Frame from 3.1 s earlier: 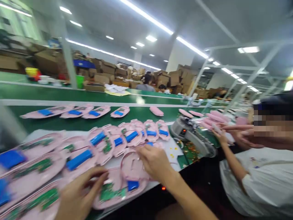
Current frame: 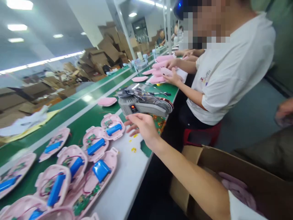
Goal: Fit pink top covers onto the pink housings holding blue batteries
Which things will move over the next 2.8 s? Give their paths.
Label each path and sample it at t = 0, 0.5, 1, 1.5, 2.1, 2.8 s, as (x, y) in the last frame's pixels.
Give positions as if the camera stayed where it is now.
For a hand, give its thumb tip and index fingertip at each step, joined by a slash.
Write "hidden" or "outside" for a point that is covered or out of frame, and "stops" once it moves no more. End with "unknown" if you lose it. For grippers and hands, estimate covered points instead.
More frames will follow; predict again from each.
right hand: (129, 116)/(126, 121) (110, 91)/(109, 94) unknown

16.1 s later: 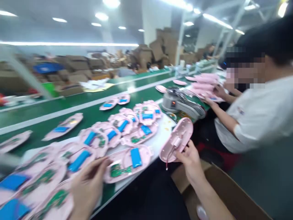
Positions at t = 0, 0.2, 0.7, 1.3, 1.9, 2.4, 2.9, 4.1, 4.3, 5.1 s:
pink top cover with red wire: (176, 141) (127, 139) (108, 162) (106, 162) (107, 163) (106, 164) (109, 162) (112, 162) (113, 160) (111, 163)
left hand: (108, 161)/(106, 159) (103, 169)/(107, 166) (101, 168)/(105, 168) (103, 165)/(95, 165) (103, 166)/(102, 155) (103, 166)/(101, 154) (103, 165)/(100, 154) (104, 165)/(99, 157) (104, 166)/(100, 159) (105, 165)/(101, 156)
right hand: (172, 151)/(179, 139) (121, 150)/(136, 136) (107, 155)/(98, 140) (106, 159)/(100, 143) (104, 159)/(110, 159) (99, 159)/(106, 158) (111, 154)/(111, 158) (107, 150)/(108, 148) (110, 159)/(107, 148) (107, 157)/(108, 159)

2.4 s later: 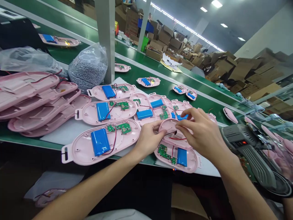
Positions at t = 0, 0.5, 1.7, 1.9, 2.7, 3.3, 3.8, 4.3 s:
pink top cover with red wire: (174, 133) (175, 132) (177, 135) (177, 134) (173, 134) (175, 134) (171, 144) (188, 121)
pink housing with blue battery: (177, 156) (177, 156) (177, 156) (177, 156) (177, 156) (177, 156) (167, 152) (182, 124)
left hand: (169, 130)/(171, 120) (168, 130)/(169, 119) (170, 131)/(170, 121) (168, 130)/(168, 123) (168, 131)/(168, 120) (168, 131)/(167, 121) (156, 149)/(176, 145) (190, 81)/(189, 83)
right hand: (179, 126)/(177, 128) (185, 129)/(181, 132) (181, 123)/(180, 122) (173, 130)/(177, 120) (175, 127)/(174, 129) (176, 124)/(181, 123) (167, 167)/(174, 143) (199, 125)/(202, 112)

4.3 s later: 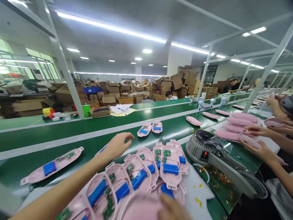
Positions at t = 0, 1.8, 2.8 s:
pink housing with blue battery: (144, 130) (152, 162) (155, 160)
pink housing with blue battery: (157, 127) (187, 151) (190, 149)
pink housing with blue battery: (102, 151) (102, 151) (107, 136)
left hand: (131, 141)/(134, 140) (139, 151)/(137, 148) (109, 133)/(106, 133)
right hand: (160, 195)/(154, 175) (192, 149)/(194, 151) (195, 155)/(201, 149)

